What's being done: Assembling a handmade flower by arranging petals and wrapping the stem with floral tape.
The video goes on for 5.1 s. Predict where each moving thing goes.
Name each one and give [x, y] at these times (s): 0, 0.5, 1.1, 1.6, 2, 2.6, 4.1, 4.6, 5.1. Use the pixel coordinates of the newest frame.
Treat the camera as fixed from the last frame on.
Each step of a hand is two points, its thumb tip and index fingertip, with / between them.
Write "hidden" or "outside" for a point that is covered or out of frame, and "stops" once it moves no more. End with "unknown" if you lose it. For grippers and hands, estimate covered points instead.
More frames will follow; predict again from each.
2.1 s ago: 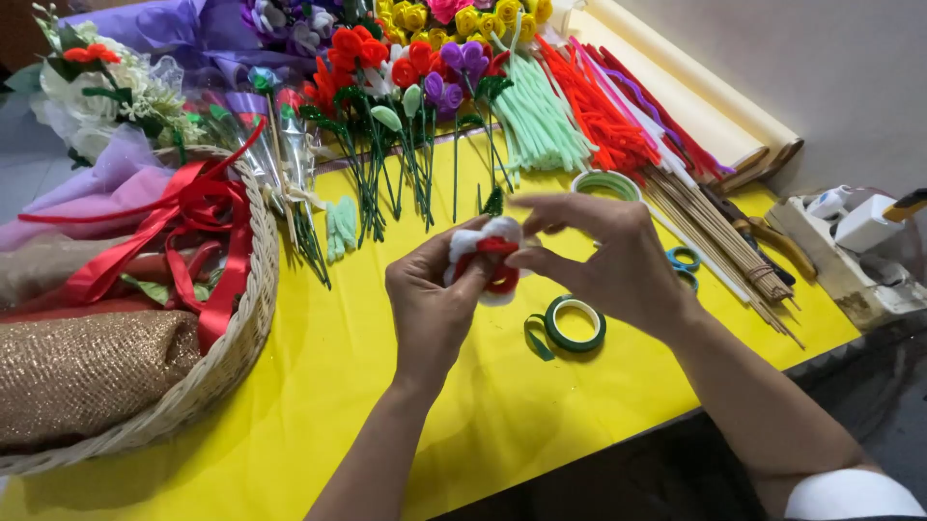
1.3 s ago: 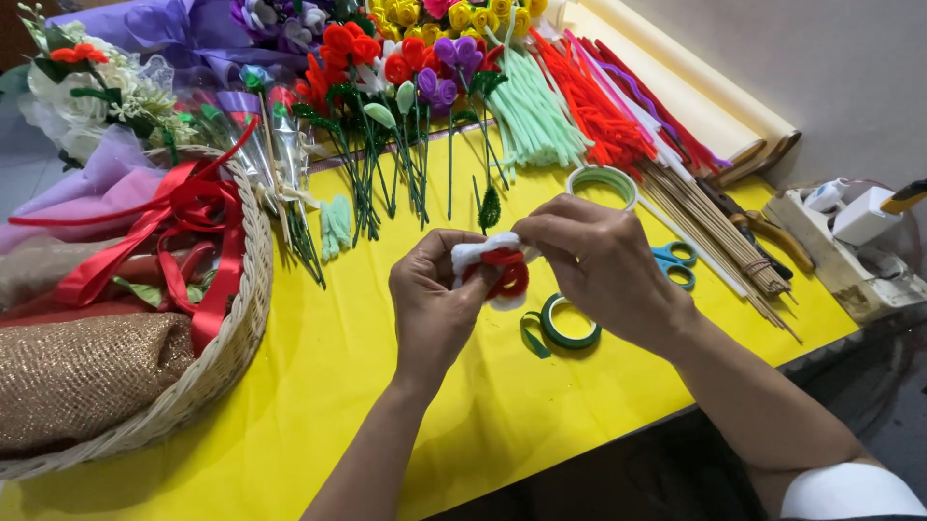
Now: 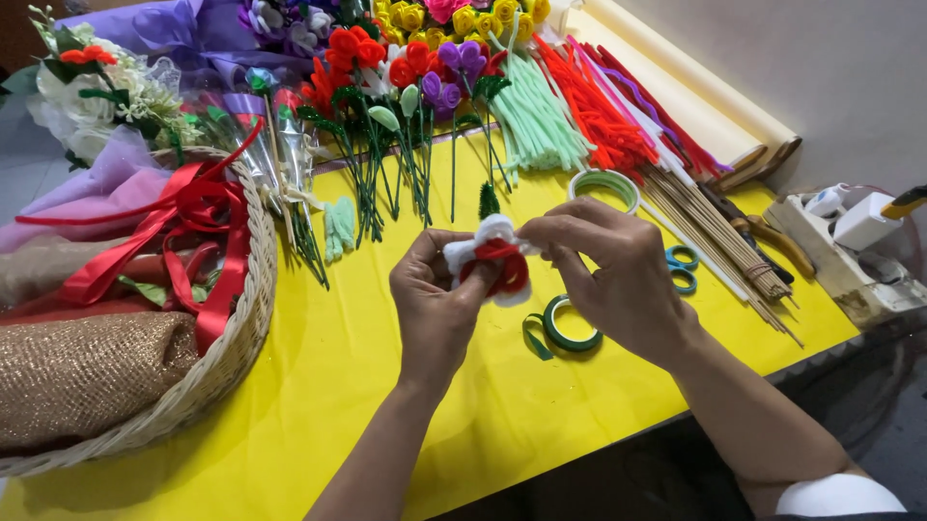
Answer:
red and white pipe-cleaner flower: [491, 260] [487, 257] [495, 266] [492, 262] [489, 269] [487, 269] [521, 265] [492, 183] [478, 211]
left hand: [502, 259]/[480, 246] [496, 257]/[472, 243] [518, 269]/[502, 228] [508, 260]/[495, 234] [511, 264]/[502, 239] [505, 265]/[501, 239] [376, 251]/[489, 178] [433, 239]/[428, 187] [494, 262]/[473, 212]
right hand: [546, 234]/[514, 232] [531, 241]/[518, 237] [525, 239]/[500, 202] [541, 257]/[524, 225] [538, 256]/[512, 250] [528, 256]/[506, 247] [493, 227]/[492, 210] [490, 178]/[502, 175] [479, 203]/[494, 204]

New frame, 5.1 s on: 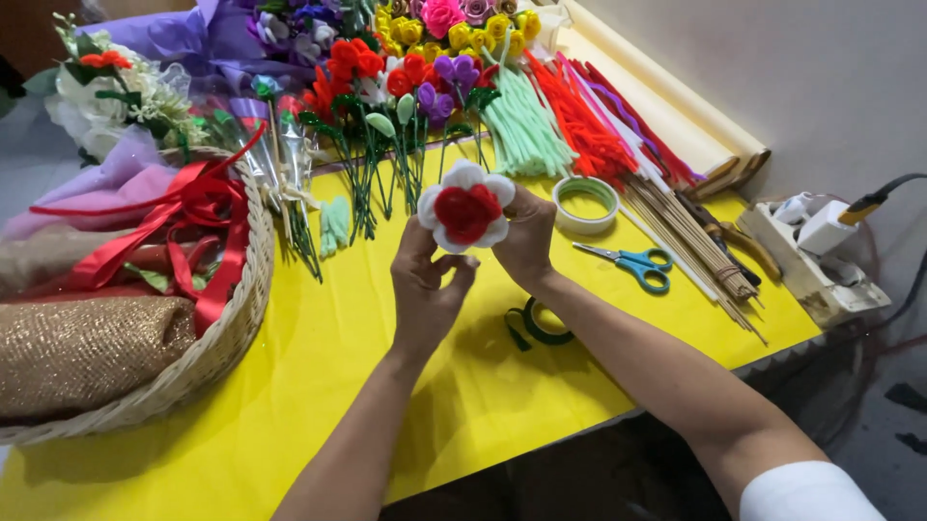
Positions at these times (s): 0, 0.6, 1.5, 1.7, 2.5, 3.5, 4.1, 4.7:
red and white pipe-cleaner flower: [465, 210] [458, 253] [493, 262] [492, 263] [481, 261] [456, 220] [455, 227] [429, 218]
left hand: [478, 258]/[459, 210] [454, 256]/[472, 255] [479, 270]/[490, 234] [474, 268]/[487, 239] [490, 277]/[480, 249] [478, 250]/[455, 222] [480, 258]/[457, 228] [458, 243]/[432, 219]
right hand: [466, 203]/[480, 205] [503, 183]/[484, 167] [510, 236]/[496, 220] [514, 226]/[500, 221] [513, 241]/[494, 220] [484, 218]/[483, 208] [495, 231]/[479, 221] [477, 224]/[476, 203]

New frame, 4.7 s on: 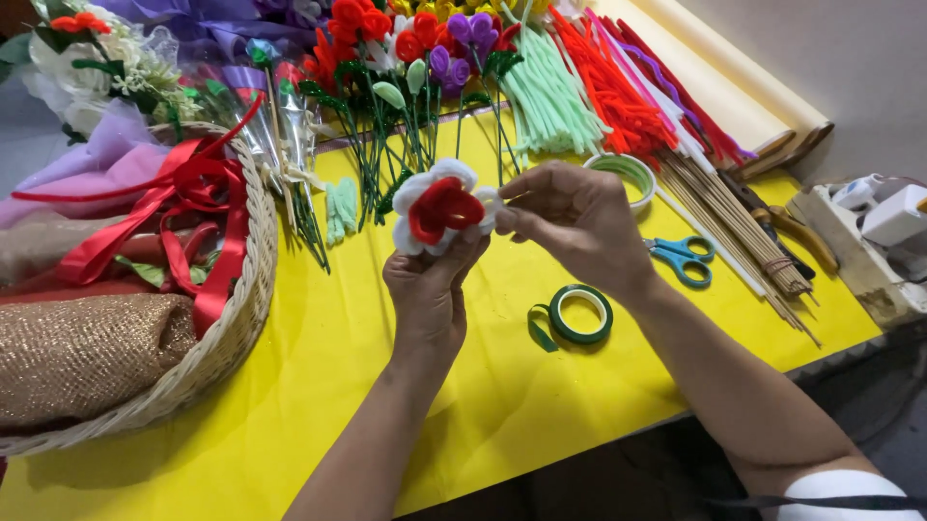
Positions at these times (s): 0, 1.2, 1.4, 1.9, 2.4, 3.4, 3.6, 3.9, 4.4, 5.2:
red and white pipe-cleaner flower: [443, 208] [446, 211] [463, 204] [472, 204] [470, 236] [471, 241] [472, 245] [471, 243] [472, 246] [482, 238]
left hand: [476, 235]/[446, 207] [481, 231]/[460, 207] [490, 230]/[459, 186] [432, 208]/[410, 235] [484, 235]/[473, 213] [482, 236]/[477, 223] [482, 237]/[477, 227] [483, 235]/[480, 225] [483, 241]/[482, 230] [451, 215]/[483, 221]
right hand: [500, 218]/[499, 193] [498, 215]/[489, 190] [505, 201]/[499, 181] [513, 194]/[505, 172] [509, 212]/[490, 192] [513, 205]/[489, 198] [508, 215]/[482, 217] [503, 214]/[485, 194] [498, 223]/[482, 198] [527, 192]/[512, 182]

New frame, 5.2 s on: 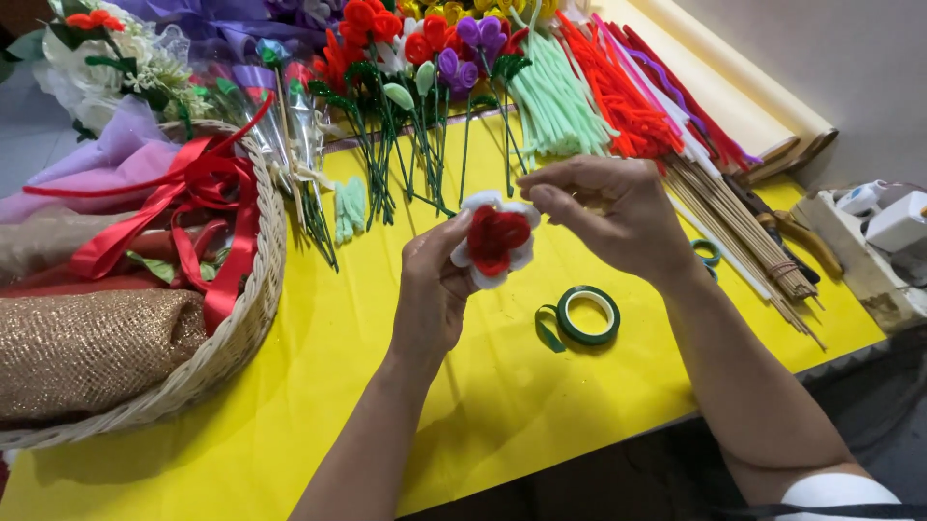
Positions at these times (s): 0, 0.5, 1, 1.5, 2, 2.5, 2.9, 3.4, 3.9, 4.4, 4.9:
red and white pipe-cleaner flower: [494, 237] [495, 242] [506, 257] [498, 240] [496, 221] [495, 221] [467, 199] [489, 171] [535, 203] [532, 197] [559, 223]
left hand: [464, 214]/[495, 220] [498, 241]/[491, 207] [513, 249]/[515, 235] [503, 231]/[503, 217] [429, 211]/[468, 197] [405, 203]/[479, 194] [416, 205]/[443, 189] [362, 218]/[464, 166] [391, 202]/[475, 163] [514, 242]/[496, 181] [524, 253]/[510, 185]
right hand: [541, 192]/[525, 181] [543, 196]/[533, 185] [523, 216]/[505, 211] [548, 174]/[528, 150] [538, 209]/[534, 184] [542, 201]/[537, 171] [521, 217]/[519, 171] [505, 209]/[500, 178] [507, 209]/[521, 208] [519, 194]/[523, 184] [510, 241]/[502, 212]

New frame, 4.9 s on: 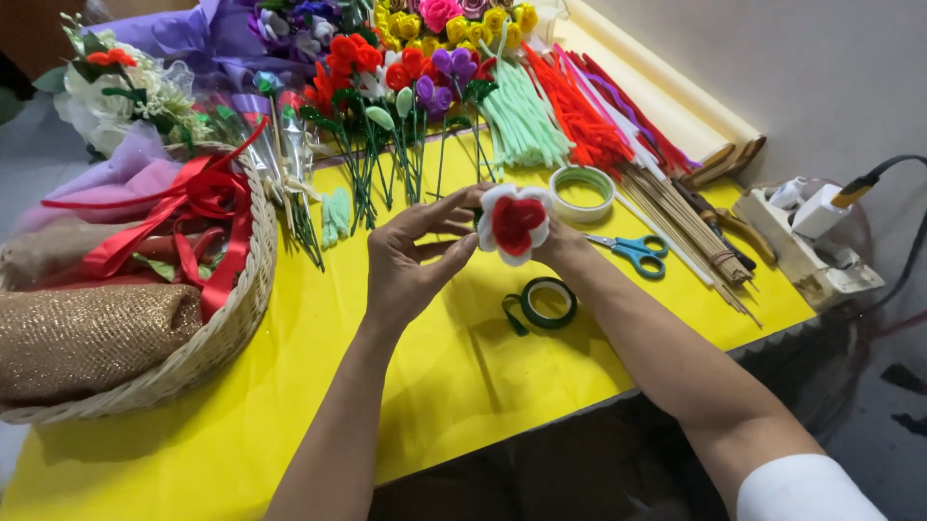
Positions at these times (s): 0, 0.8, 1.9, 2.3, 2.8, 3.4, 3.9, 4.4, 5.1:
red and white pipe-cleaner flower: [514, 223] [507, 236] [476, 240] [444, 222] [456, 229] [459, 233] [449, 235] [453, 236] [451, 226]
left hand: [479, 245]/[463, 187] [489, 254]/[485, 206] [466, 246]/[467, 237] [451, 232]/[439, 215] [464, 231]/[453, 195] [471, 235]/[458, 205] [463, 231]/[449, 208] [464, 233]/[451, 212] [462, 222]/[443, 195]
right hand: [477, 243]/[470, 218] [475, 239]/[467, 215] [480, 239]/[453, 214] [480, 212]/[468, 186] [489, 201]/[474, 185] [481, 202]/[476, 196] [474, 201]/[473, 200] [470, 201]/[463, 196] [479, 204]/[466, 188]

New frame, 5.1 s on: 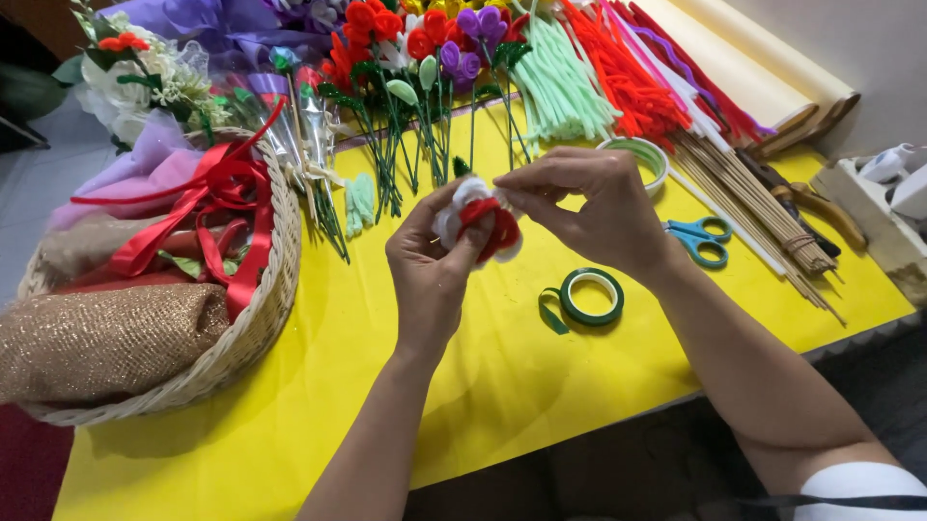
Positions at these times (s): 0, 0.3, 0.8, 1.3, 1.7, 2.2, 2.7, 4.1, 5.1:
red and white pipe-cleaner flower: [479, 223] [484, 228] [491, 227] [495, 236] [471, 215] [474, 223] [474, 205] [452, 203] [457, 190]
left hand: [492, 218]/[470, 187] [492, 221]/[475, 193] [509, 238]/[496, 199] [513, 238]/[509, 209] [474, 215]/[465, 190] [479, 219]/[471, 197] [450, 226]/[451, 181] [380, 182]/[431, 163] [449, 202]/[447, 197]
right hand: [512, 197]/[496, 180] [515, 195]/[497, 189] [506, 208]/[486, 214] [505, 214]/[483, 220] [504, 221]/[491, 195] [503, 206]/[483, 204] [516, 217]/[498, 201] [519, 209]/[492, 192] [524, 186]/[511, 138]

